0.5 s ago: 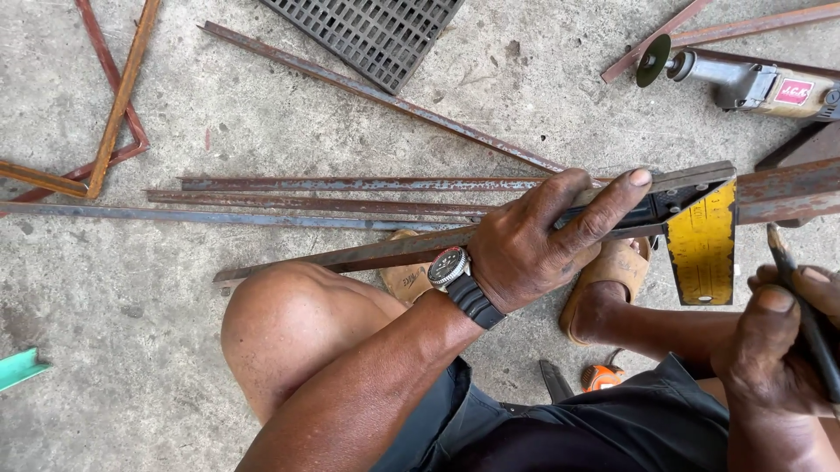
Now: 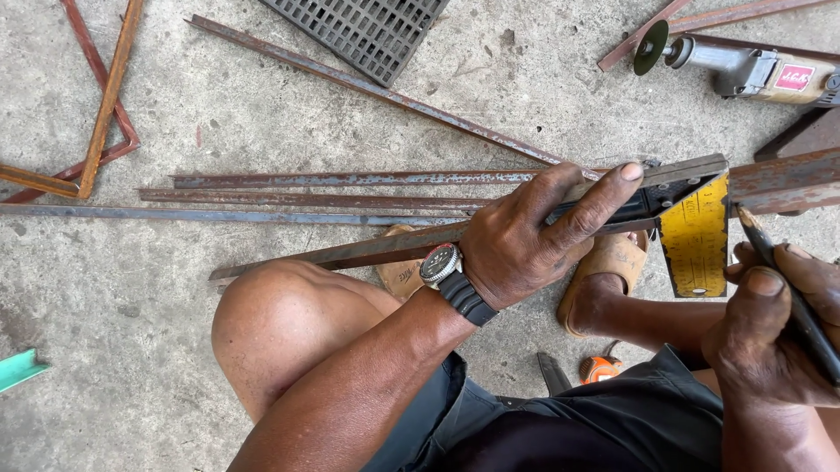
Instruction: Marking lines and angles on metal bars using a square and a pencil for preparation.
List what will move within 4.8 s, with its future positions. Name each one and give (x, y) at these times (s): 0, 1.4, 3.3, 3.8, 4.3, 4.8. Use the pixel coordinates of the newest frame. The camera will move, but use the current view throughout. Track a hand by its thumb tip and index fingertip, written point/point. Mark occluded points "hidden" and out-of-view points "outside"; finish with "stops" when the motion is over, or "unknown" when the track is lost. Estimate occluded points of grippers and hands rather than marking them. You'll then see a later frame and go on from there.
long rusty angle iron bar: (577, 220) (616, 214) (645, 186) (606, 250) (386, 238) (375, 308)
try square with yellow blade: (682, 214) (686, 211) hidden hidden (819, 266) outside
black pencil: (787, 291) (769, 302) hidden hidden hidden outside
left hand: (580, 193)/(629, 185) (576, 210)/(622, 178) (576, 207)/(601, 178) (568, 245)/(657, 204) (508, 271)/(589, 254) (471, 334)/(563, 285)
right hand: (764, 274)/(783, 256) (737, 272)/(751, 254) unknown

